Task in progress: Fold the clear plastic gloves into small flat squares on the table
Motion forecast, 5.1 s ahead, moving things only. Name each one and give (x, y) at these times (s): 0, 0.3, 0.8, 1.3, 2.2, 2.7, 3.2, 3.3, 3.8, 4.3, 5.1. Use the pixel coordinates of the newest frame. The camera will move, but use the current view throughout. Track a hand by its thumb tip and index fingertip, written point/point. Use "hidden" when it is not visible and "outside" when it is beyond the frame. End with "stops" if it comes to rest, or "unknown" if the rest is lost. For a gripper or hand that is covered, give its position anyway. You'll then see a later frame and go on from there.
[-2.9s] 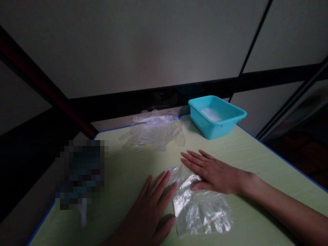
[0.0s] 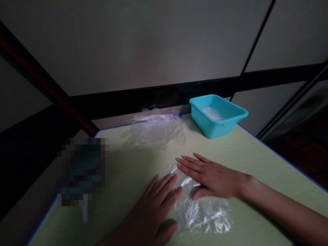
clear plastic glove: (200, 201) (200, 201) (200, 201) (199, 201) (199, 198) (195, 197) (199, 199) (196, 197) (190, 194) (185, 195) (192, 194)
left hand: (171, 222)/(185, 192) (171, 223)/(184, 192) (172, 223)/(185, 193) (172, 223)/(184, 193) (172, 223)/(184, 193) (172, 223)/(185, 193) (171, 222)/(185, 191) (170, 219)/(183, 188) (170, 201)/(171, 173) (178, 208)/(172, 173) (174, 211)/(172, 172)

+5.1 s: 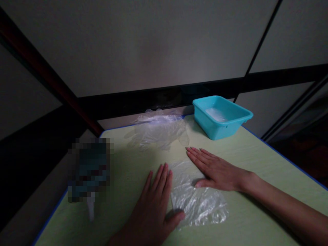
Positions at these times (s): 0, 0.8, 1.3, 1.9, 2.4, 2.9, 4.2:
clear plastic glove: (195, 195) (192, 184) (192, 184) (193, 185) (193, 186) (194, 186) (193, 178)
left hand: (177, 211)/(175, 173) (161, 185)/(170, 168) (161, 186)/(171, 172) (162, 187)/(172, 180) stops
right hand: (195, 189)/(188, 154) outside/(174, 239) (183, 243)/(179, 239) outside/(192, 240) outside/(193, 239) outside/(192, 238) (188, 226)/(194, 224)

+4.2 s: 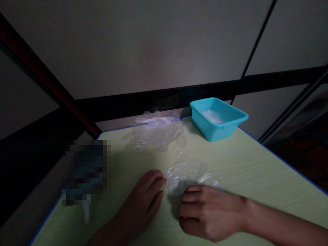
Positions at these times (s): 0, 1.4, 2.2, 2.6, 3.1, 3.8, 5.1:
clear plastic glove: (190, 180) (191, 182) (188, 181) (179, 184) (179, 184) (176, 204) (175, 195)
left hand: (159, 192)/(170, 183) (158, 192)/(171, 182) (159, 193)/(171, 183) (159, 193)/(170, 184) (160, 196)/(169, 183) (158, 193)/(154, 201) (154, 177)/(150, 182)
right hand: (184, 229)/(190, 226) (184, 234)/(191, 231) (191, 228)/(179, 238) (187, 196)/(181, 203) (187, 198)/(186, 204) (189, 171)/(188, 172) (189, 161)/(190, 158)

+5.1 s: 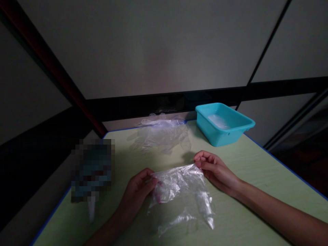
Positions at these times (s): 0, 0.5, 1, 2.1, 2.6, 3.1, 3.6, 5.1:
clear plastic glove: (181, 199) (181, 207) (180, 207) (179, 206) (180, 207) (179, 200) (173, 201) (175, 208)
left hand: (160, 179)/(155, 184) (164, 182)/(158, 188) (164, 181)/(157, 187) (161, 179)/(157, 186) (162, 180)/(157, 184) (162, 193)/(158, 170) (141, 167)/(136, 161) (162, 197)/(170, 187)
right hand: (196, 165)/(196, 161) (191, 188)/(191, 188) (190, 177)/(184, 175) (191, 170)/(190, 169) (192, 171)/(193, 173) (193, 168)/(196, 170) (195, 186)/(195, 189) (188, 216)/(176, 175)

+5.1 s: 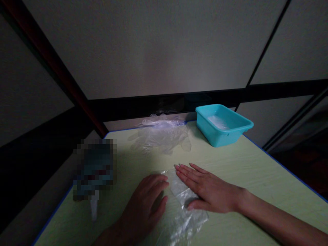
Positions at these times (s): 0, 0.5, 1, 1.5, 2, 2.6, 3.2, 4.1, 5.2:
clear plastic glove: (175, 206) (178, 208) (178, 209) (178, 203) (178, 201) (179, 198) (179, 197) (180, 181) (179, 168)
left hand: (163, 195)/(170, 186) (164, 209)/(175, 208) (167, 216)/(181, 206) (159, 187)/(166, 176) (158, 184)/(163, 176) (154, 177)/(157, 166) (152, 175)/(155, 165) (173, 149)/(173, 154) (159, 185)/(164, 190)
right hand: (188, 214)/(176, 174) (188, 213)/(176, 174) (188, 212)/(176, 174) (190, 207)/(180, 169) (188, 162)/(188, 161) (186, 162)/(189, 159) (185, 168)/(185, 155) (194, 169)/(196, 171) (199, 182)/(203, 189)

